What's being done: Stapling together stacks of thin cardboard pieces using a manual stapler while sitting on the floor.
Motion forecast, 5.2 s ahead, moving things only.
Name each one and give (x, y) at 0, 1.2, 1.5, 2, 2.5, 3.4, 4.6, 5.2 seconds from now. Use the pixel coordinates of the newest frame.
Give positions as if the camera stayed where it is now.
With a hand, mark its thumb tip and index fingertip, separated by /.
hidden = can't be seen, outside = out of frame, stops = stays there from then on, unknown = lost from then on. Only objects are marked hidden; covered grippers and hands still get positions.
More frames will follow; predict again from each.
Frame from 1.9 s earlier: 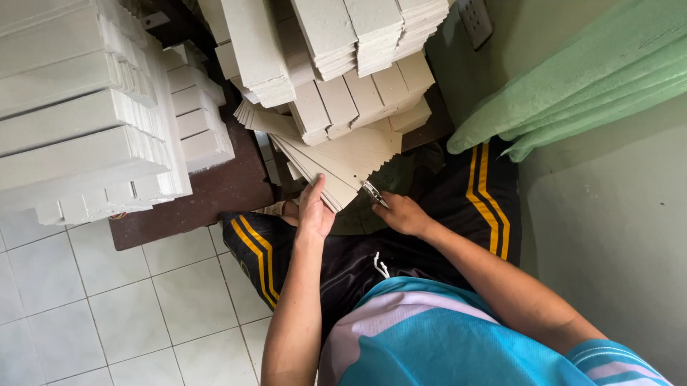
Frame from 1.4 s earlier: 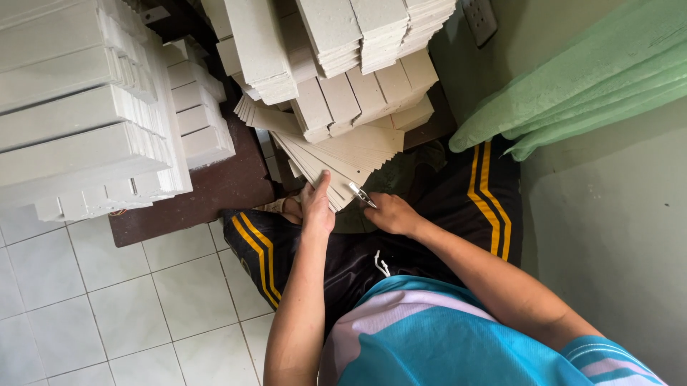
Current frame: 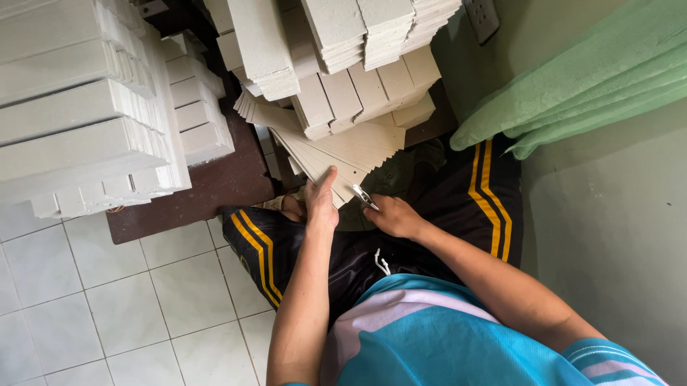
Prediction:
small metal plier-style stapler or punch: (366, 198) (370, 192) (359, 197) (356, 192) (366, 181) (378, 191) (365, 189) (369, 192)
left hand: (336, 170)/(325, 170) (332, 167)/(322, 169) (333, 167)/(322, 169) (328, 163)/(323, 164) (334, 165)/(327, 167) (321, 168)/(324, 165) (329, 168)/(321, 166) (333, 167)/(324, 170)
right hand: (365, 210)/(372, 214) (368, 204)/(379, 203) (359, 209)/(366, 215) (355, 211)/(354, 207) (371, 196)/(376, 190) (374, 201)/(383, 204) (365, 206)/(364, 202) (370, 202)/(377, 197)

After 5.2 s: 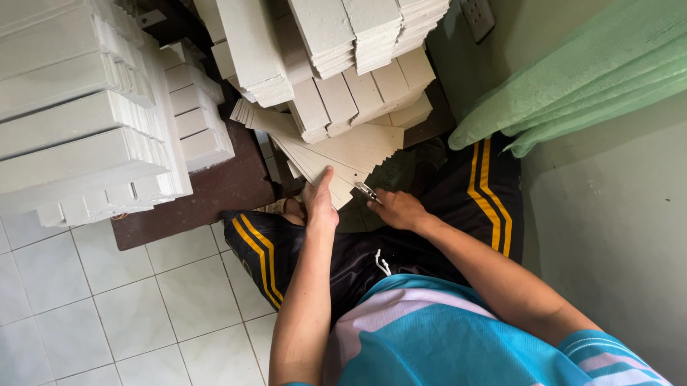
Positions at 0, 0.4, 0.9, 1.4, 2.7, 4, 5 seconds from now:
right hand: (369, 203)/(377, 198) (355, 207)/(363, 214) (357, 209)/(355, 205) (366, 201)/(366, 196) (357, 211)/(362, 210) (369, 205)/(380, 205) (356, 214)/(358, 210)

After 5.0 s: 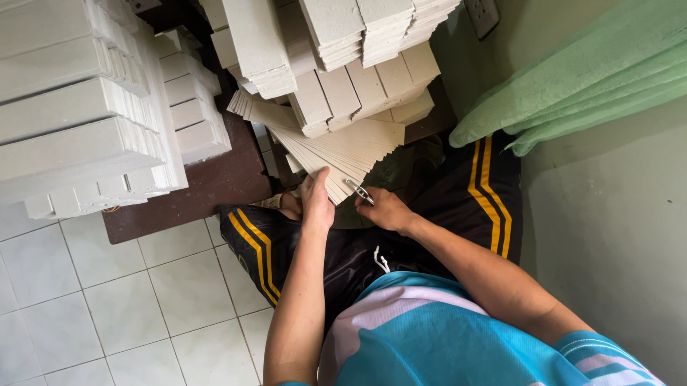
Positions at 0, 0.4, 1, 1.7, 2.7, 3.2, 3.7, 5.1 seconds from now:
right hand: (356, 210)/(358, 207) (366, 199)/(376, 192) (357, 207)/(367, 212) (361, 204)/(359, 201) (369, 203)/(379, 207) (354, 204)/(366, 208) (359, 205)/(357, 202) (355, 205)/(366, 210)

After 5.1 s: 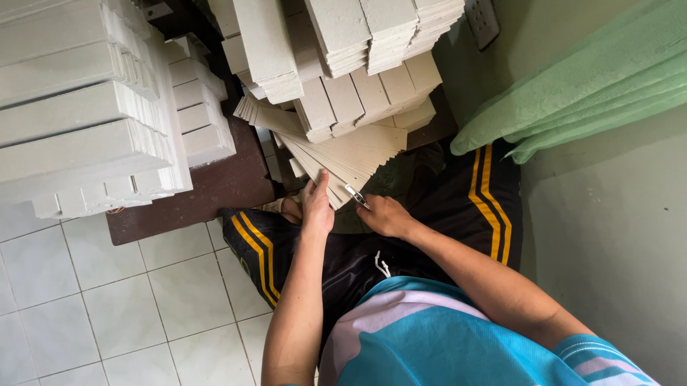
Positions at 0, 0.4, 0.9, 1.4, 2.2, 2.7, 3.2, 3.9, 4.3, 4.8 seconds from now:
small metal plier-style stapler or punch: (357, 197) (359, 196) (363, 191) (367, 196) (358, 199) (366, 192) (372, 198) (356, 199) (356, 197) (364, 191)
right hand: (358, 210)/(369, 215) (358, 210)/(367, 210) (368, 202)/(373, 198) (366, 207)/(375, 206) (354, 214)/(355, 213) (368, 207)/(370, 196) (371, 208)/(379, 207) (354, 211)/(363, 214) (353, 216)/(357, 212) (367, 204)/(373, 200)

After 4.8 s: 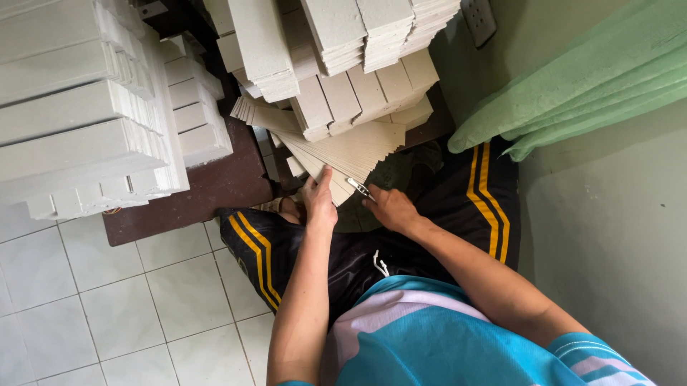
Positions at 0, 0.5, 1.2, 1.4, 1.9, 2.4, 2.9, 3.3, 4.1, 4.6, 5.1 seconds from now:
right hand: (365, 202)/(371, 198) (363, 215)/(374, 217) (361, 213)/(367, 220) (354, 209)/(362, 217) (359, 211)/(356, 208) (366, 204)/(371, 198) (369, 204)/(377, 204) (354, 209)/(366, 213) (361, 203)/(367, 198) (365, 206)/(372, 209) (353, 208)/(363, 214)

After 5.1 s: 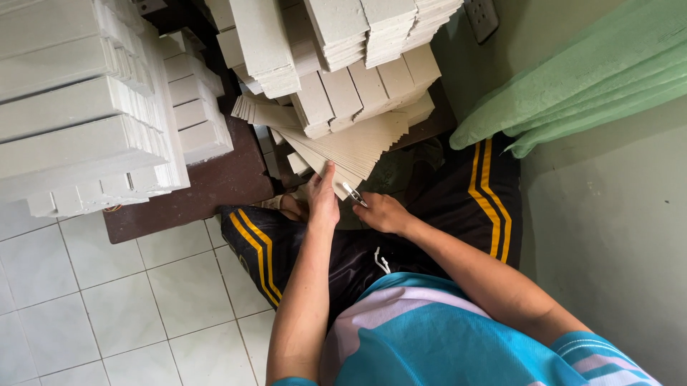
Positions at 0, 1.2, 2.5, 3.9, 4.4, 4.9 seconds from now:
small metal plier-style stapler or punch: (355, 195) (412, 181) (415, 178) (413, 178) (418, 174) (417, 174)
left hand: (332, 162)/(330, 163) (326, 160)/(337, 187) (284, 313)/(300, 311) (314, 277)/(322, 245) outside/(616, 361) unknown
right hand: (354, 207)/(364, 213) (409, 191)/(406, 181) (408, 185)/(403, 179) (409, 185)/(403, 180) stops

